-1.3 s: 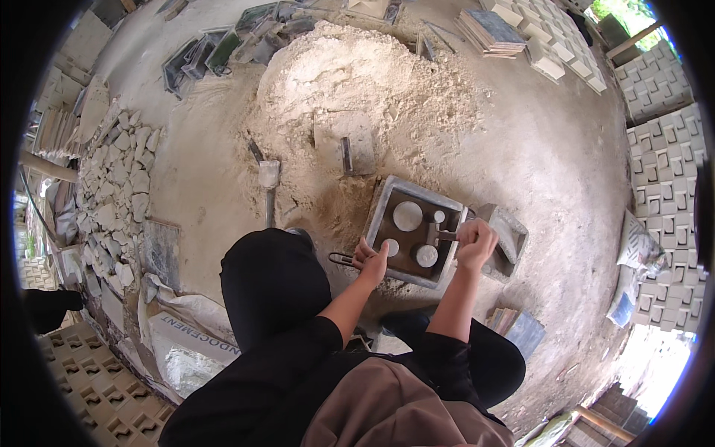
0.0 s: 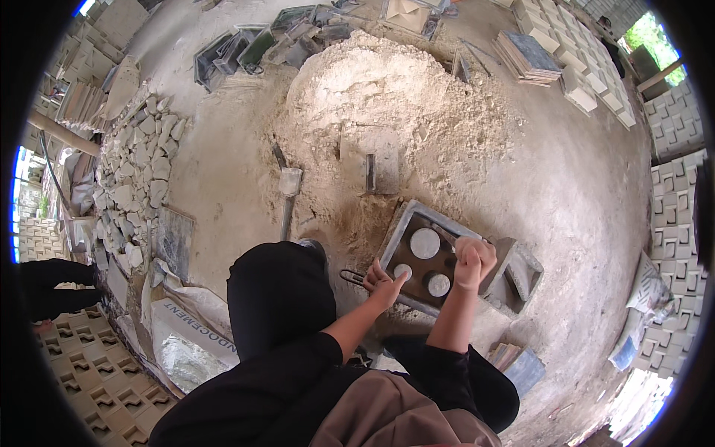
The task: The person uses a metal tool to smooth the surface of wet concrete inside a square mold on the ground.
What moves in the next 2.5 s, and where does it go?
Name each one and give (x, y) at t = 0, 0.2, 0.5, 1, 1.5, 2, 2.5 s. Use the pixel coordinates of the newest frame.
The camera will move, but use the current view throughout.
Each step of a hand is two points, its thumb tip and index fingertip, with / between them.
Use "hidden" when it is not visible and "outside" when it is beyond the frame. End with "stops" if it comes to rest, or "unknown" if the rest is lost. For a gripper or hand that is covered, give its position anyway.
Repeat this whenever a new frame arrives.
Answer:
small metal smoothing tool: (446, 235) (446, 230) (424, 221) (425, 221) (435, 222) (455, 235) (469, 240)
right hand: (472, 247)/(466, 259) (469, 231)/(466, 247) (442, 232)/(441, 243) (449, 229)/(448, 243) (460, 218)/(459, 234) (477, 237)/(475, 251) (496, 246)/(493, 258)

